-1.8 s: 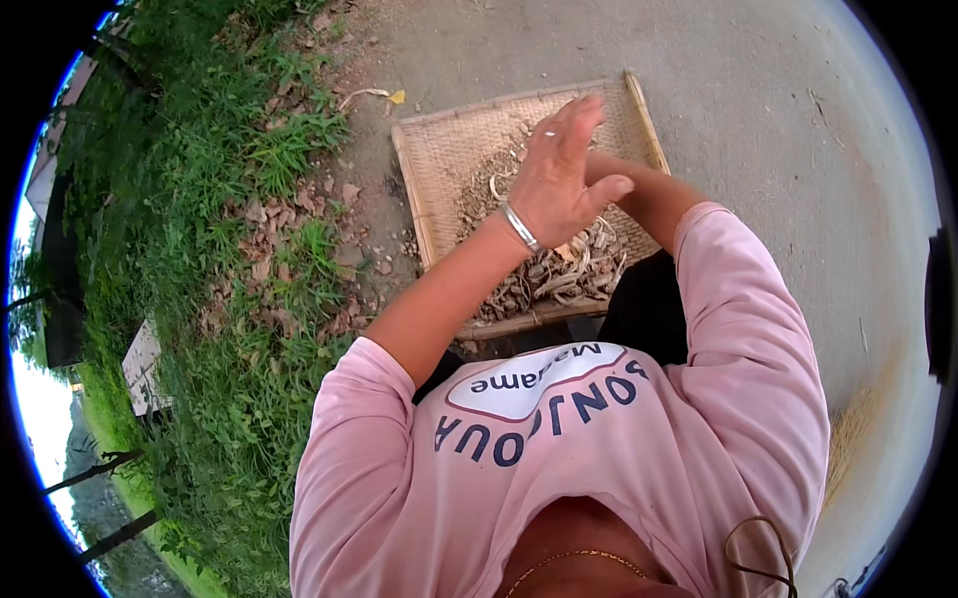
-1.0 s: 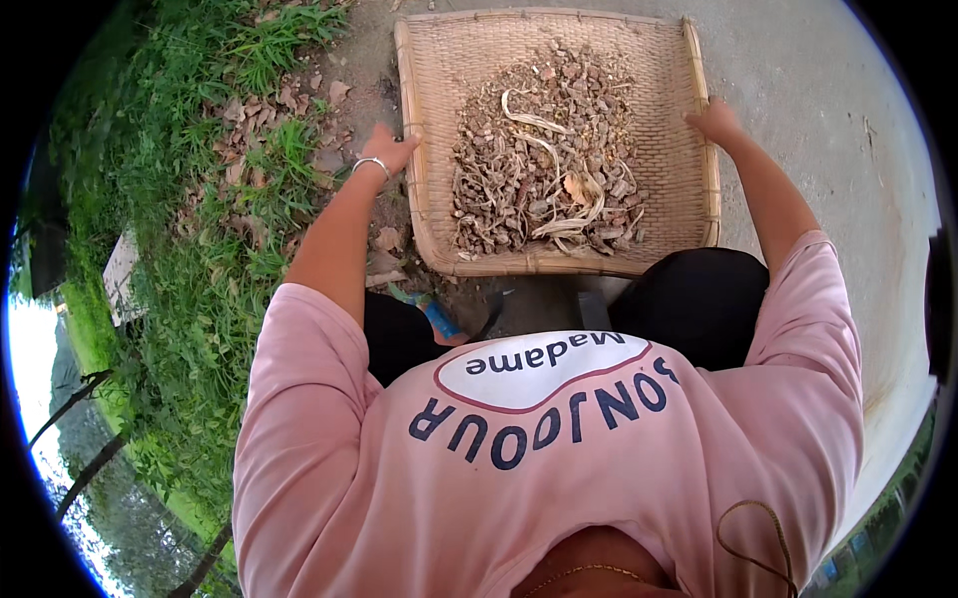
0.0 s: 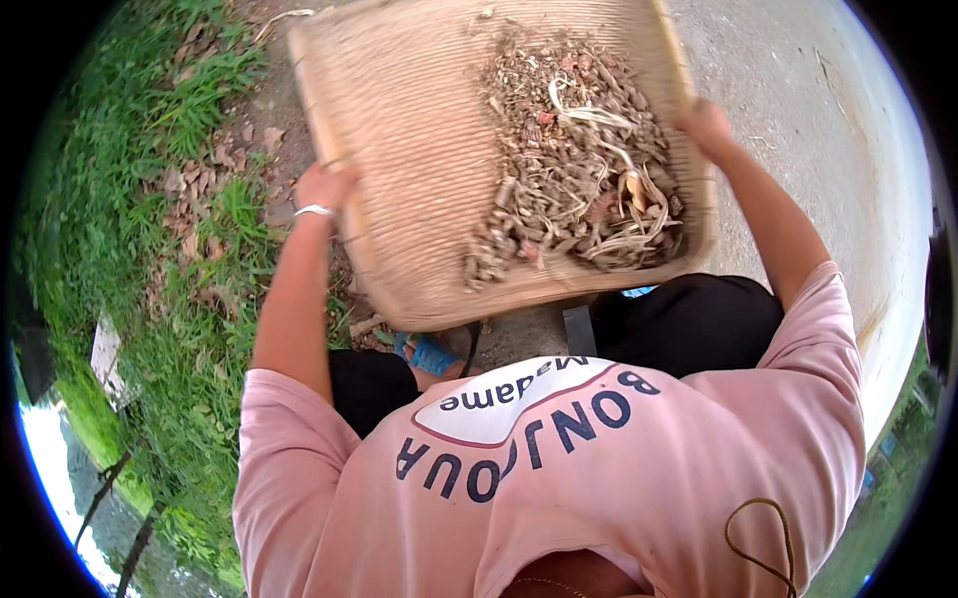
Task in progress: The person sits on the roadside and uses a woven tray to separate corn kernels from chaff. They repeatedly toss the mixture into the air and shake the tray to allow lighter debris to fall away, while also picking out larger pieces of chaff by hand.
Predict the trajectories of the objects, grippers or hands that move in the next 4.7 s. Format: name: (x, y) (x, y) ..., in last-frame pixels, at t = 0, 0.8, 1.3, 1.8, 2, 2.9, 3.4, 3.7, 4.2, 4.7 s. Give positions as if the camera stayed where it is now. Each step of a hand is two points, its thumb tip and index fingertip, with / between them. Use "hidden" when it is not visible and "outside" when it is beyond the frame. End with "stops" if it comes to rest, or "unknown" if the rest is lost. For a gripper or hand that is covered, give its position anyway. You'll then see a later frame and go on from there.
woven bamboo winnowing tray: (506, 157) (508, 158) (479, 175) (462, 175) (577, 147) (469, 167) (492, 159) (493, 165) (487, 157) (495, 158)
pile of corn kernels and chaff: (576, 161) (476, 199) (478, 204) (505, 210) (561, 191) (514, 212) (505, 190) (490, 193) (465, 209) (455, 193)
left hand: (358, 175)/(345, 171) (367, 192)/(351, 197) (328, 220)/(320, 223) (329, 226)/(325, 236) (458, 204)/(439, 210) (333, 227)/(322, 233) (367, 201)/(346, 213) (368, 198)/(346, 212) stops
right hand: (677, 122)/(688, 122) (669, 132)/(677, 126) (637, 126)/(648, 118) (626, 100)/(632, 91) (720, 110)/(726, 106) (621, 86)/(626, 69) (621, 125)/(605, 93) (608, 230)/(605, 157) (476, 145)/(492, 94) (496, 288)/(483, 291)

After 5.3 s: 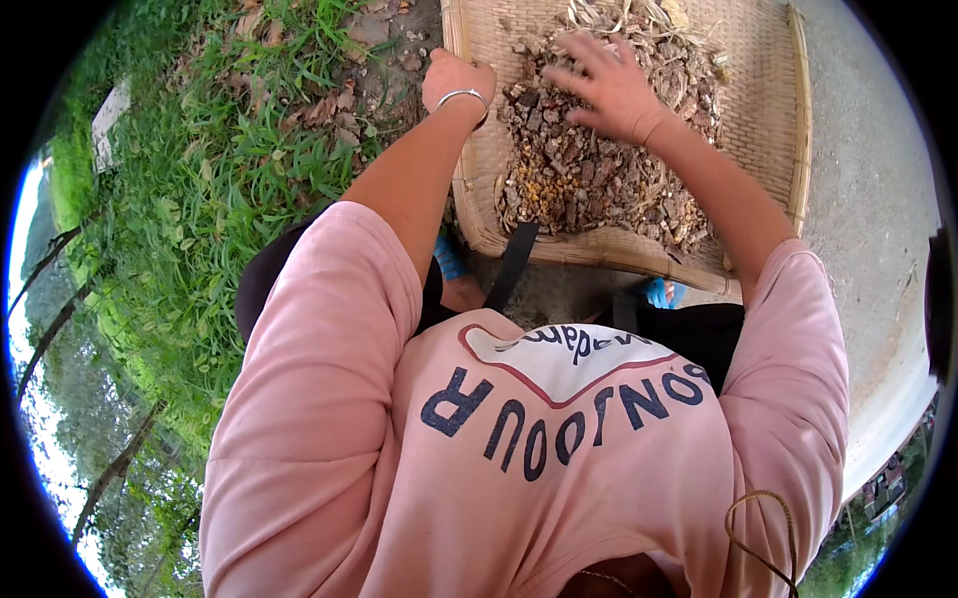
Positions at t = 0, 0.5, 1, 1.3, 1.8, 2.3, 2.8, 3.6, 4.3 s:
pile of corn kernels and chaff: (606, 142) (612, 134) (622, 116) (615, 132) (620, 122) (618, 121) (615, 123) (595, 149) (613, 133)
left hand: (482, 67)/(446, 65) (483, 63)/(447, 69) (486, 55)/(448, 63) (484, 51)/(449, 61) (481, 51)/(446, 60) (486, 59)/(449, 57) (486, 68)/(450, 54) (474, 47)/(445, 55) (476, 42)/(447, 56)
right hand: (569, 111)/(545, 73) (576, 84)/(560, 72) (548, 194)/(528, 172) (640, 101)/(619, 67) (573, 206)/(541, 182) (568, 168)/(544, 158) (585, 161)/(563, 150) (515, 56)/(514, 62) (607, 222)/(586, 213)

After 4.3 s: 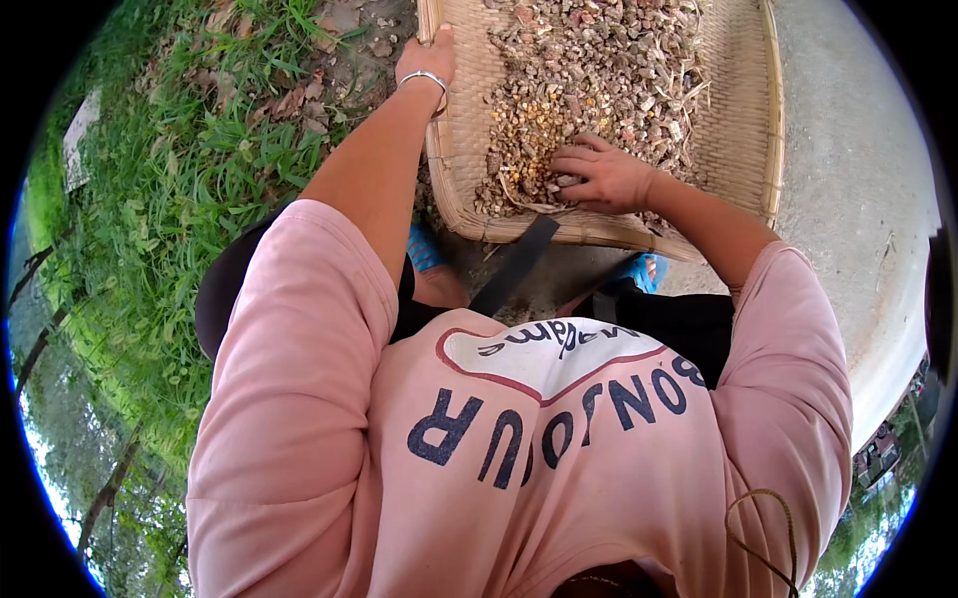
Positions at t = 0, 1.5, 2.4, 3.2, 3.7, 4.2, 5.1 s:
woven bamboo winnowing tray: (602, 93) (600, 81) (604, 55) (606, 55) (578, 35) (605, 47) (589, 38)
pile of corn kernels and chaff: (587, 112) (586, 96) (583, 78) (580, 88) (568, 87) (557, 112) (576, 99)
left hand: (447, 26)/(417, 44) (444, 42)/(401, 58) (442, 42)/(410, 58) (450, 43)/(415, 59) (454, 46)/(422, 63) stops
right hand: (585, 202)/(563, 193) outside (563, 18)/outside (569, 15)/outside (564, 9)/outside outside outside

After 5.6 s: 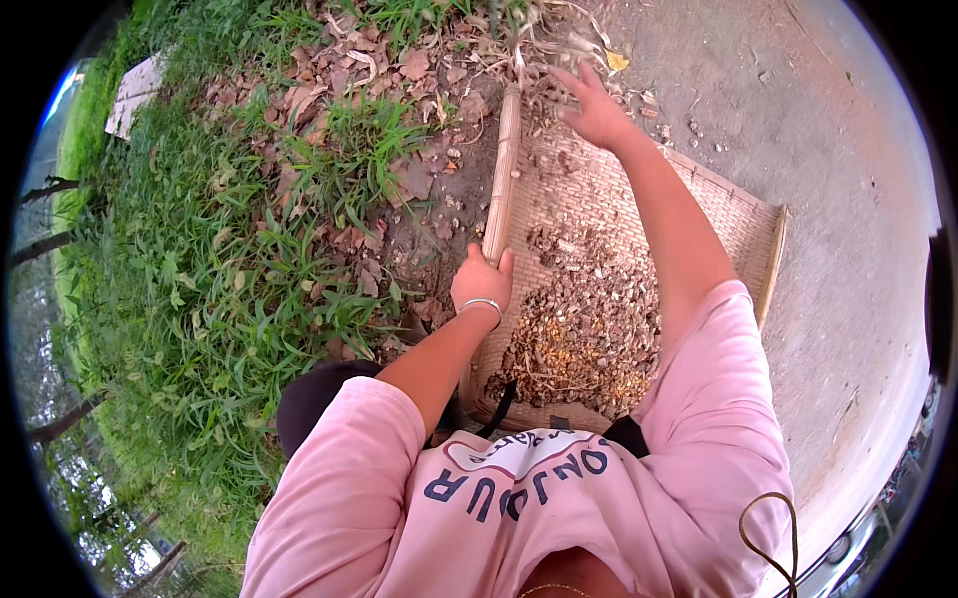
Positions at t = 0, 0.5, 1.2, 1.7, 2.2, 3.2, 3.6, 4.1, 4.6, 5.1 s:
woven bamboo winnowing tray: (617, 272) (621, 276) (616, 309) (605, 310) (612, 302) (612, 303) (618, 295) (616, 289) (626, 284) (619, 280)
left hand: (508, 252)/(479, 256) (511, 255)/(480, 258) (506, 241)/(471, 239) (504, 245)/(467, 234) (496, 269)/(468, 254) (495, 270)/(468, 262) (500, 262)/(473, 249) (504, 266)/(479, 254) stops
right hand: (563, 118)/(556, 83) (573, 110)/(579, 77) (697, 287)/(713, 274) (665, 358)/(687, 354) (625, 263)/(653, 254) (600, 264)/(628, 226) (551, 274)/(576, 217) (533, 252)/(527, 218) (524, 194)/(534, 171) (594, 140)/(593, 117)

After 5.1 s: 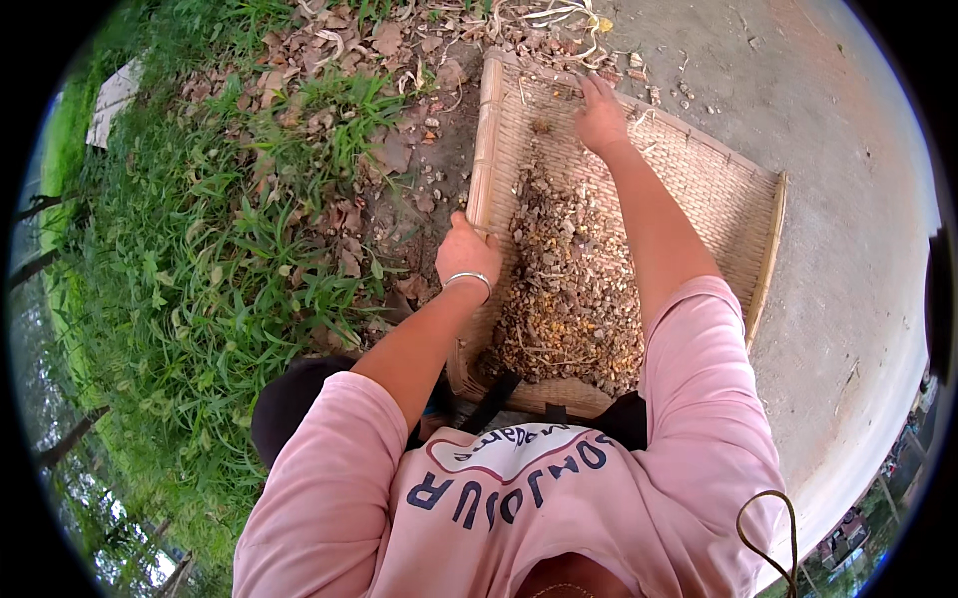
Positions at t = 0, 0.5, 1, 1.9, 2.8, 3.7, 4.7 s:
pile of corn kernels and chaff: (569, 287) (563, 292) (562, 307) (572, 313) (560, 314) (567, 308) (557, 310)
right hand: (581, 103)/(579, 80) (542, 154)/(536, 133) (545, 194)/(550, 159) (552, 298)/(547, 236) (515, 228)/(509, 203) (518, 247)/(531, 185) (495, 144)/(499, 134)

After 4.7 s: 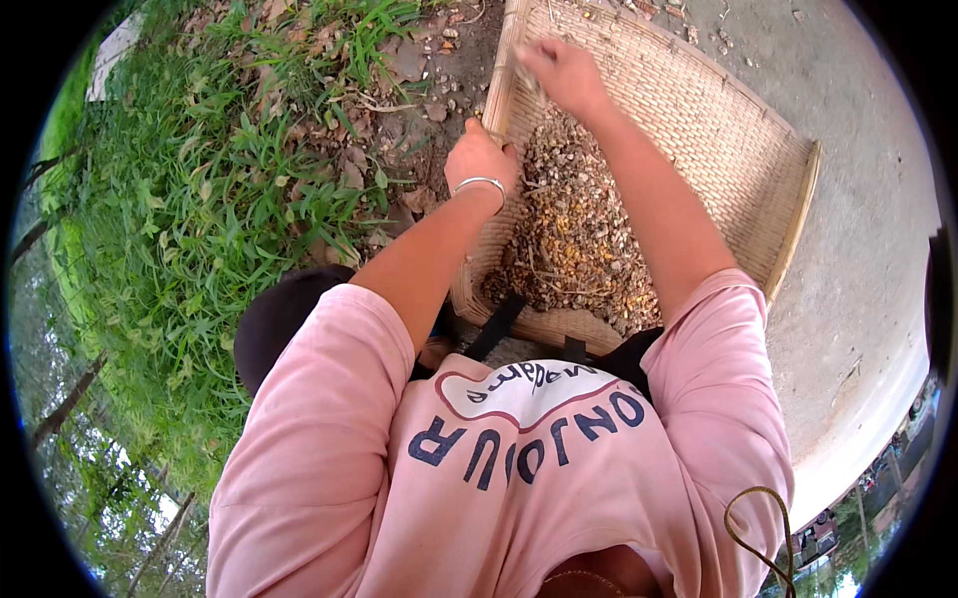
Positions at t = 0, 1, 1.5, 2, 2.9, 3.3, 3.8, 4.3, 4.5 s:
woven bamboo winnowing tray: (638, 176) (639, 177) (639, 178) (640, 179) (637, 206) (624, 199) (623, 193) (631, 214) (631, 214)
pile of corn kernels and chaff: (576, 236) (594, 233) (579, 233) (580, 235) (598, 246) (599, 234) stops
left hand: (516, 148)/(482, 136) (517, 149)/(481, 137) (514, 149)/(482, 137) (518, 147)/(484, 134) (515, 141)/(478, 126) (514, 136)/(477, 118) (505, 150)/(477, 118) (547, 420)/(559, 376) (557, 394)/(575, 358)
right hand: (523, 52)/(527, 45) (600, 128)/(587, 96) (562, 131)/(568, 85) (556, 110)/(556, 92) (563, 173)/(557, 166) (702, 229)/(706, 214) (603, 211)/(612, 172) (615, 187)/(613, 171) (622, 183)/(622, 170)

